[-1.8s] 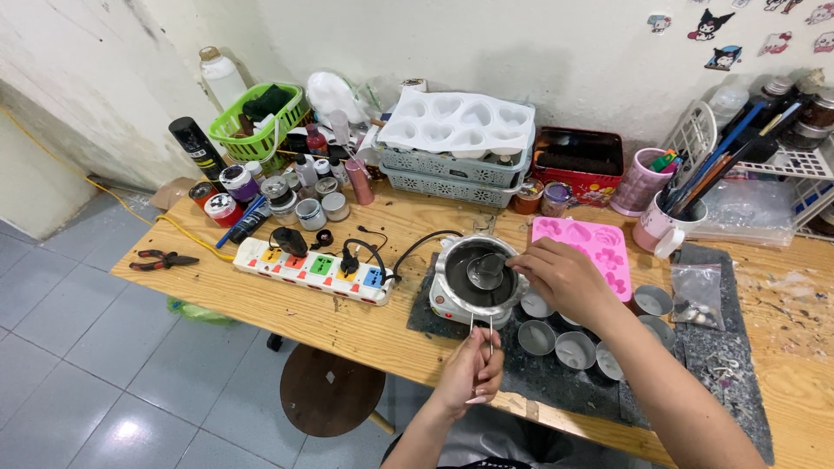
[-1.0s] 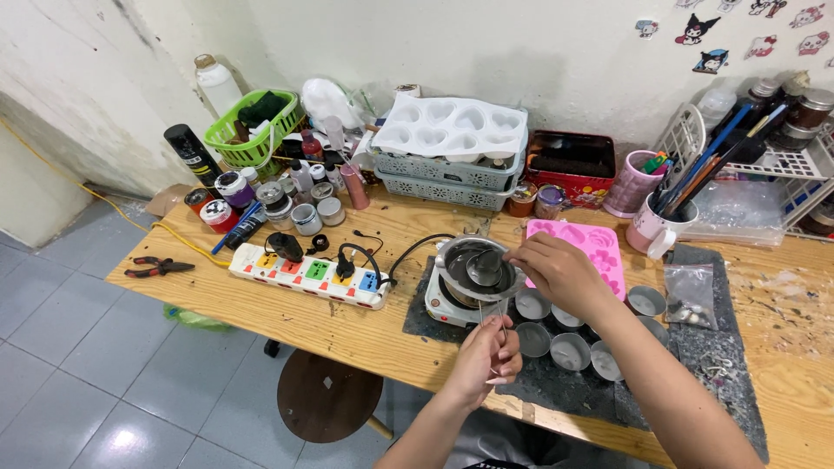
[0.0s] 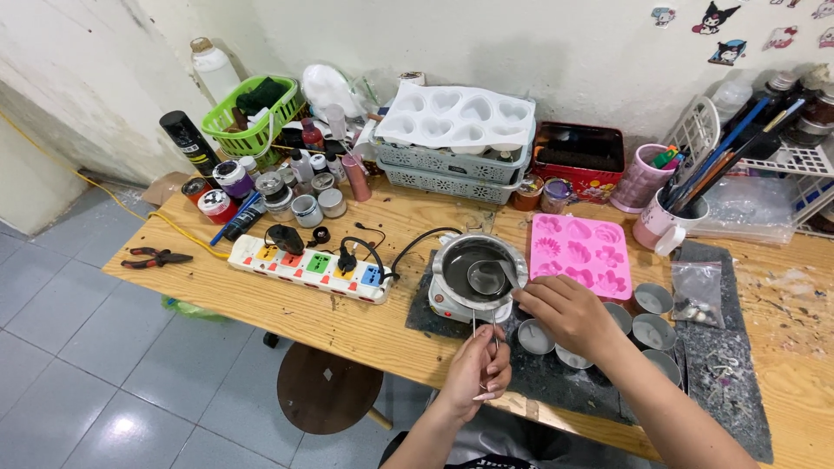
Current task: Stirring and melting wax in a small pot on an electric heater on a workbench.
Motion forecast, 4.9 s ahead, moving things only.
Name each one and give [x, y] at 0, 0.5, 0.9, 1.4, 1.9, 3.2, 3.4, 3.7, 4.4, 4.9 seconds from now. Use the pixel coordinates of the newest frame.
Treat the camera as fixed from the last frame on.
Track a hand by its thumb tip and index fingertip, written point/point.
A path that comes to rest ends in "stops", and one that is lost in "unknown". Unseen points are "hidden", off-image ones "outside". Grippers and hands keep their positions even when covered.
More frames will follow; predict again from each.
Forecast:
metal spoon: [508, 274] [489, 269] [500, 281] [506, 293] [516, 275] [511, 282] [509, 291] [520, 272] [488, 239] [501, 258]
right hand: [531, 312]/[516, 290] [508, 297]/[491, 284] [524, 319]/[509, 297] [530, 339]/[520, 318] [544, 306]/[539, 293] [546, 324]/[539, 309] [550, 331]/[538, 317] [551, 297]/[550, 287] [518, 254]/[510, 242] [521, 267]/[514, 257]

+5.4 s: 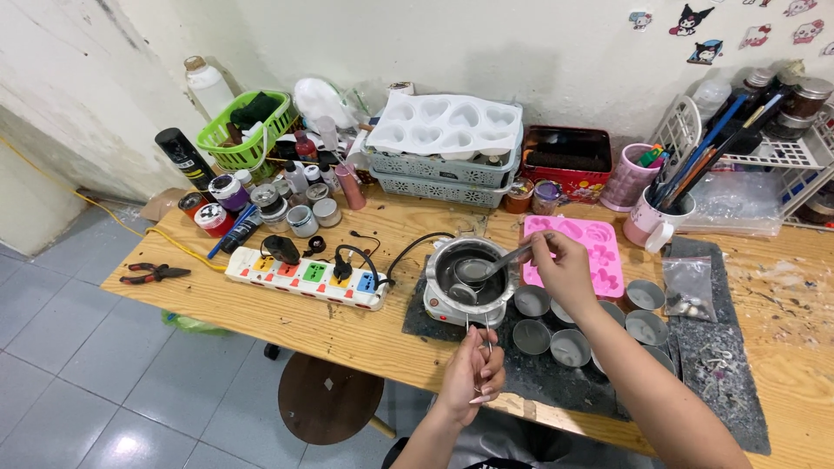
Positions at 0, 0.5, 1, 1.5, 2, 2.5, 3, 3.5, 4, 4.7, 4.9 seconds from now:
metal spoon: [503, 261] [487, 252] [482, 250] [490, 254] [513, 262] stops
small aluminium tealight cup: [473, 271] [470, 272] [470, 268] [480, 288] [480, 288] [480, 288] [480, 288] [480, 288] [487, 279] stops
black tweezers: [678, 361] [678, 361] [678, 361] [678, 361] [678, 361] [686, 368] [567, 298] [544, 288] [525, 279] [533, 286] [535, 287]
right hand: [534, 236]/[522, 243] [509, 277]/[496, 264] [507, 279]/[493, 265] [502, 261]/[498, 252] [692, 305]/[700, 301] [675, 392]/[691, 399] [567, 314]/[567, 292] [500, 273]/[508, 272] [547, 301]/[549, 287] stops

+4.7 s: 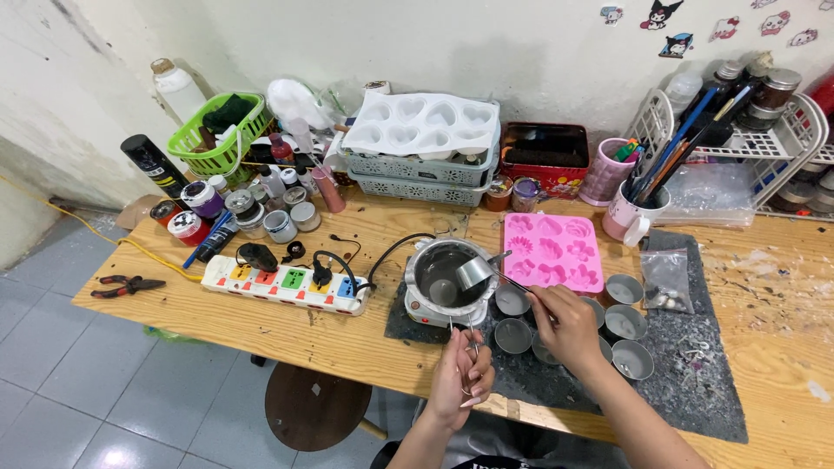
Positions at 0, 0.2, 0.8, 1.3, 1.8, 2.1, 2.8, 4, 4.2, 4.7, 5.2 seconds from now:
small aluminium tealight cup: [473, 272] [474, 273] [474, 277] [472, 277] [473, 276] [472, 276] [467, 243] [675, 331] stops
black tweezers: [513, 284] [516, 285] [516, 286] [515, 287] [515, 288] [514, 288] [495, 238] [701, 296] [684, 298] [669, 287] [673, 285]
right hand: [530, 297]/[531, 289] [531, 297]/[532, 288] [530, 299]/[530, 290] [528, 300]/[530, 290] [529, 301]/[530, 291] [527, 301]/[529, 291] [524, 245]/[527, 247] [707, 304]/[716, 306] [678, 297]/[688, 301] [675, 293]/[677, 293] [679, 297]/[688, 300]

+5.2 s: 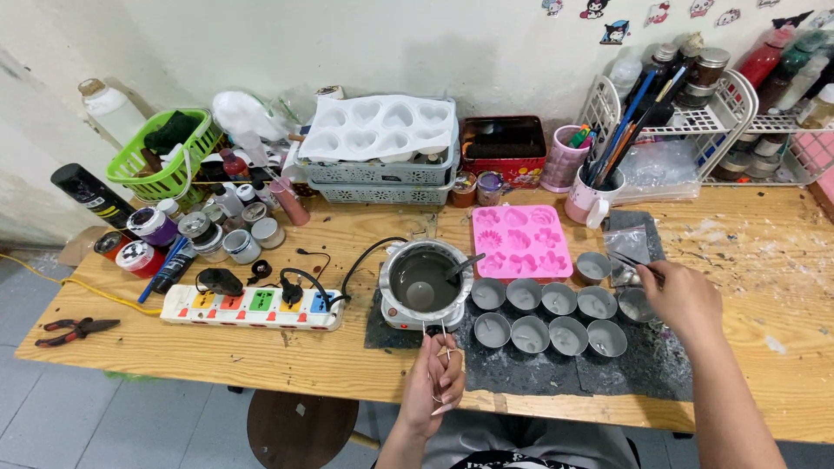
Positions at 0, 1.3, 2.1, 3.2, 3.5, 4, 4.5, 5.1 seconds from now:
metal spoon: [463, 266] [444, 265] [446, 269] [431, 275] [442, 259] [440, 286] [433, 298] [433, 298]
black tweezers: [632, 262] [584, 323] stops
right hand: [639, 272]/[647, 274] [465, 255]/[457, 253] [487, 250]/[475, 251] [457, 288]/[452, 277] [475, 280]/[471, 271] [462, 288]/[458, 280] [455, 295]/[450, 287] [455, 299]/[451, 292]

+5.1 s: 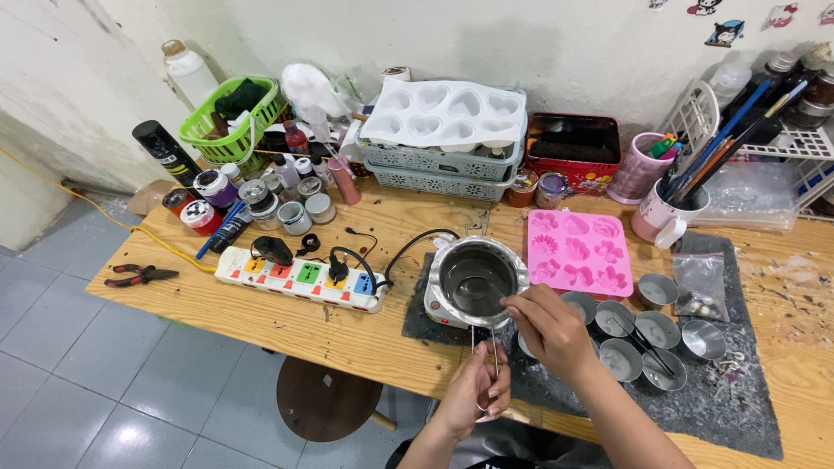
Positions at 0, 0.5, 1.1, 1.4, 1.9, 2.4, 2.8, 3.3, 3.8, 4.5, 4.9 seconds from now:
metal spoon: [498, 306] [490, 297] [489, 276] [477, 270] [483, 277] [482, 275] [481, 279] [486, 276] [490, 264] [491, 277] [481, 258]
left hand: [476, 342]/[505, 361] [475, 343]/[504, 362] [462, 334]/[496, 358] [464, 336]/[495, 360] [465, 336]/[492, 364] [465, 338]/[496, 364] [465, 337]/[496, 362] [465, 335]/[495, 358] [464, 303]/[481, 322] [465, 329]/[487, 352] [449, 329]/[473, 355]
right hand: [512, 307]/[509, 299] [510, 306]/[505, 297] [502, 292]/[499, 282] [491, 279]/[487, 268] [490, 266]/[489, 261] [483, 263]/[484, 257] [481, 262]/[485, 257] [490, 258]/[492, 257] [490, 246]/[496, 242] [507, 274]/[501, 264] [519, 279]/[496, 270]

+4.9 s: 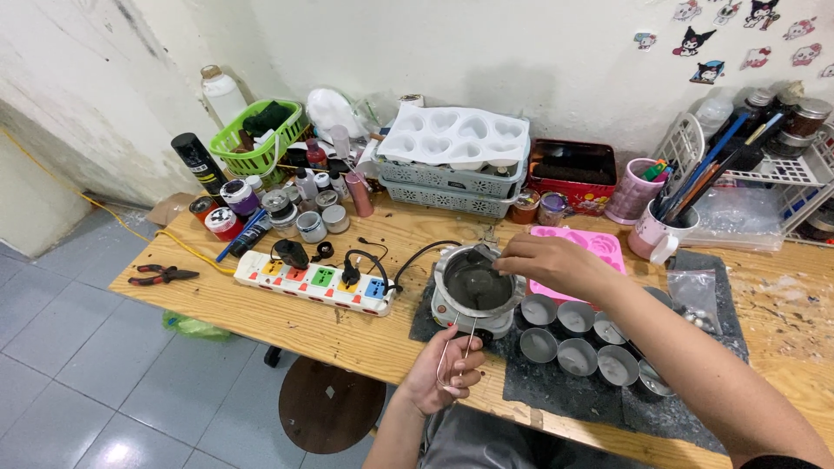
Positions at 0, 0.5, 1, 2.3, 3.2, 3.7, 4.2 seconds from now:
metal spoon: [486, 255] [476, 253] [501, 278] [505, 284] [486, 245] [469, 261] [518, 250]
left hand: [454, 323]/[476, 347] [449, 313]/[455, 337] [457, 317]/[467, 341] [474, 323]/[499, 340] [481, 327]/[508, 344] [472, 321]/[495, 340] [471, 319]/[492, 339]
right hand: [520, 275]/[499, 267] [513, 269]/[489, 263] [533, 281]/[509, 274] [535, 296]/[518, 283] [487, 256]/[493, 253] [487, 262]/[481, 255] [556, 268]/[530, 253]

